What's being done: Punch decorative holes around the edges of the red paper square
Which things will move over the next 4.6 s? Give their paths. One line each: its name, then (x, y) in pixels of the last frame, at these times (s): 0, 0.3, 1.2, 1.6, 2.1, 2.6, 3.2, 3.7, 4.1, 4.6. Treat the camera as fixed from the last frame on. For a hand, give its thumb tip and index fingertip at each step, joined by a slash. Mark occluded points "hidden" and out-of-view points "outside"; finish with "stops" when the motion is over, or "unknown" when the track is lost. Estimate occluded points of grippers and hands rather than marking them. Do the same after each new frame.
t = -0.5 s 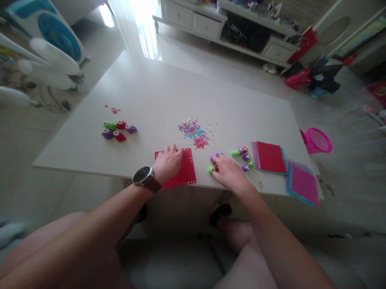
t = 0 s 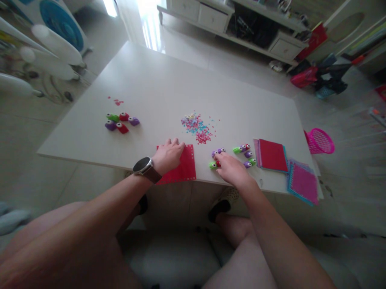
red paper square with punched edges: (177, 164) (178, 169) (180, 174) (179, 174) (180, 174) stops
purple craft punch: (215, 153) (215, 153) (215, 153) (215, 153) (215, 153) (215, 153) (210, 152) (208, 161) (202, 166) (201, 167)
left hand: (177, 158)/(182, 151) (178, 158)/(184, 150) (178, 159)/(184, 161) stops
right hand: (221, 166)/(215, 161) (221, 166)/(215, 162) (215, 167)/(212, 167) (220, 161)/(216, 161) (217, 163)/(215, 161) (221, 156)/(218, 153) (212, 153)/(213, 153) (210, 161)/(210, 161) (204, 166)/(206, 165) (203, 166)/(204, 166)

